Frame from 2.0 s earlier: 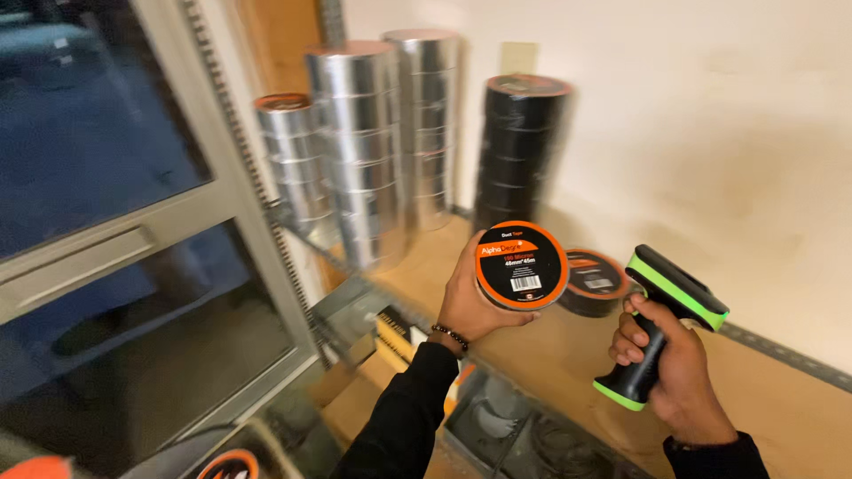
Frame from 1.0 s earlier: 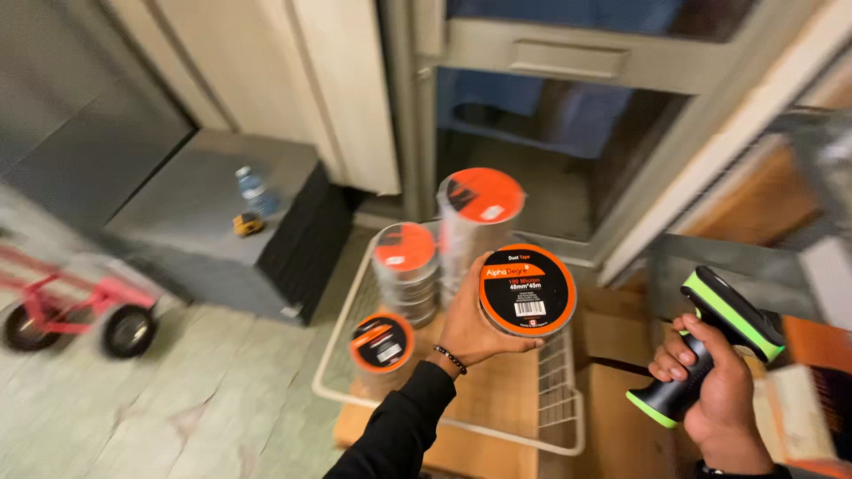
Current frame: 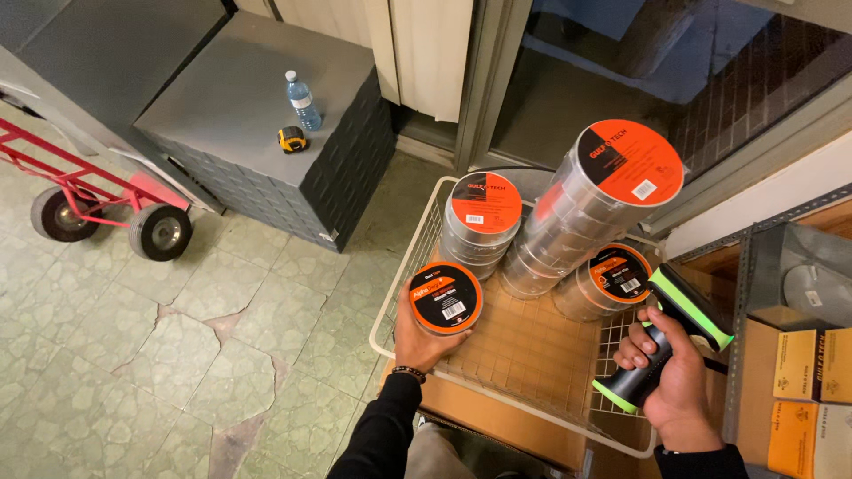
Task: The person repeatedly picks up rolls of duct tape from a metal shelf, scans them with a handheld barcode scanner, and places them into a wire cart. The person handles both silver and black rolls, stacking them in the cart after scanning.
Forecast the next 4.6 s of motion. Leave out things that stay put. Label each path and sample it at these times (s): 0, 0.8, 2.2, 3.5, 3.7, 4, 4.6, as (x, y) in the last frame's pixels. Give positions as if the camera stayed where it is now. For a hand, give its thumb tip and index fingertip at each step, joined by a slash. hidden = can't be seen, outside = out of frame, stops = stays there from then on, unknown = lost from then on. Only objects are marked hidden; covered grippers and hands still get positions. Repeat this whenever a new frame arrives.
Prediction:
black and green barcode scanner: (682, 315) (655, 303) (694, 302) hidden hidden hidden hidden
left hand: (471, 333)/(417, 279) (465, 342)/(412, 285) (470, 297)/(456, 273) outside outside outside unknown
right hand: (650, 315)/(645, 321) (625, 302)/(620, 309) (660, 302)/(654, 311) unknown

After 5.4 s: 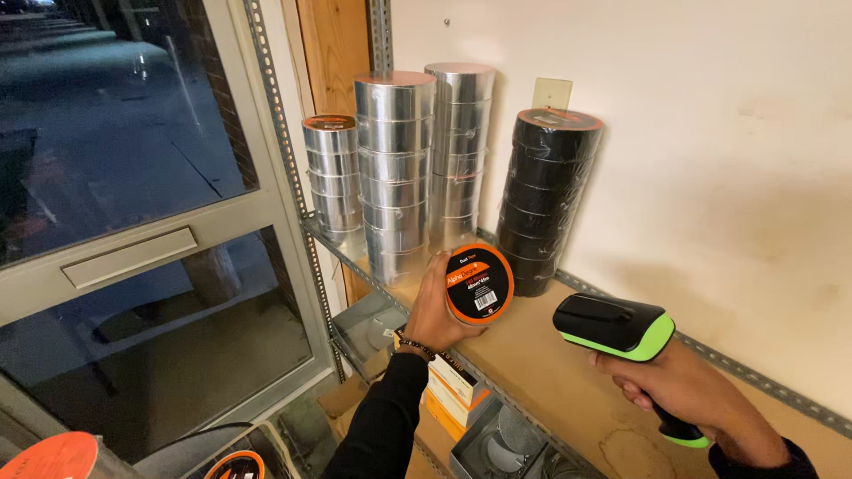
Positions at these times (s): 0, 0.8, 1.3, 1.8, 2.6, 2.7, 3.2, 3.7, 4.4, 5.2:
black and green barcode scanner: (618, 333) (618, 300) (428, 328) (276, 418) outside outside outside (224, 464) (386, 365) (751, 284)
duct tape roll with black and orange label: (477, 283) (441, 299) (216, 424) outside outside outside outside outside outside hidden
left hand: (487, 326)/(455, 253) (465, 342)/(407, 265) (289, 451)/(221, 372) outside outside outside outside outside (238, 448)/(246, 454) (585, 160)/(518, 134)
right hand: (592, 365)/(621, 380) (584, 303)/(584, 312) (405, 340)/(404, 350) (254, 439)/(257, 448) outside outside outside outside (358, 386)/(362, 394) (696, 286)/(693, 296)

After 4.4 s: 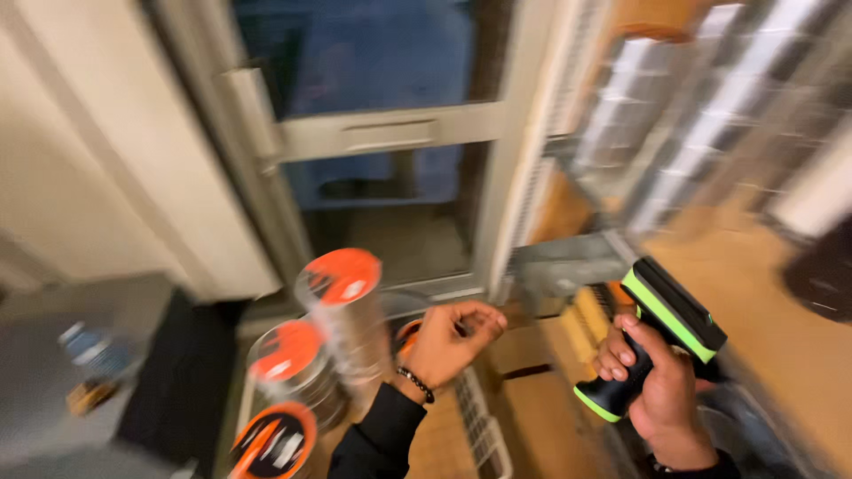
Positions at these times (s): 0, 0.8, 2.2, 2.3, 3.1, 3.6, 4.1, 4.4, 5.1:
black and green barcode scanner: (667, 317) outside outside outside outside outside outside outside outside
black duct tape roll with orange-rimmed label: outside outside outside outside outside outside outside (850, 248) (828, 248)
left hand: (503, 323)/(503, 331) outside outside/(834, 118) outside/(800, 143) outside outside outside/(841, 215) (836, 195)/(817, 211) (810, 195)/(788, 212)
right hand: (624, 323)/(623, 332) outside outside outside outside outside outside outside outside

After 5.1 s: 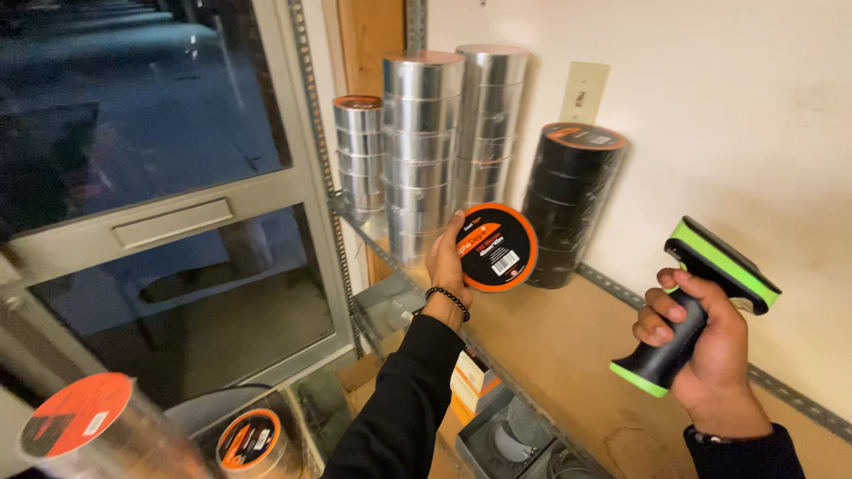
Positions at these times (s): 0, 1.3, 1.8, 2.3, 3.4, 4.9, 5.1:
black and green barcode scanner: (715, 273) (291, 378) (192, 429) (206, 432) (230, 425) (851, 308) outside
black duct tape roll with orange-rimmed label: (494, 247) outside outside outside outside hidden hidden
black duct tape roll with orange-rimmed label: (582, 146) hidden hidden hidden hidden (606, 141) (601, 140)
left hand: (463, 214)/(466, 227) outside outside outside outside (644, 166)/(546, 134) (639, 168)/(549, 133)
right hand: (676, 279)/(672, 290) (272, 399)/(277, 406) (170, 459)/(184, 465) (184, 461)/(196, 465) (208, 455)/(215, 462) (781, 307)/(786, 314) (791, 314)/(785, 323)

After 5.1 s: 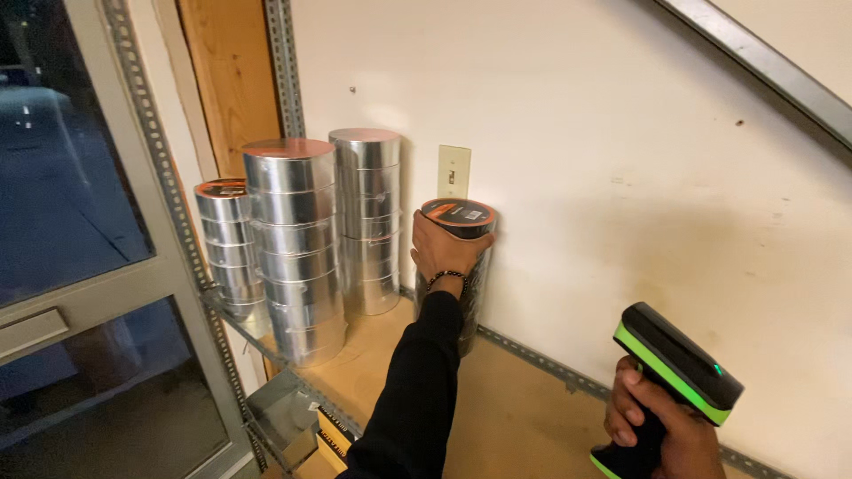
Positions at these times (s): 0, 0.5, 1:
black and green barcode scanner: (674, 370) (644, 345) (556, 365)
black duct tape roll with orange-rimmed label: (458, 220) (456, 228) (398, 328)
left hand: (496, 241)/(414, 212) (476, 262)/(429, 214) (405, 379)/(363, 287)
right hand: (629, 376)/(628, 384) (600, 353)/(606, 363) (537, 385)/(530, 398)

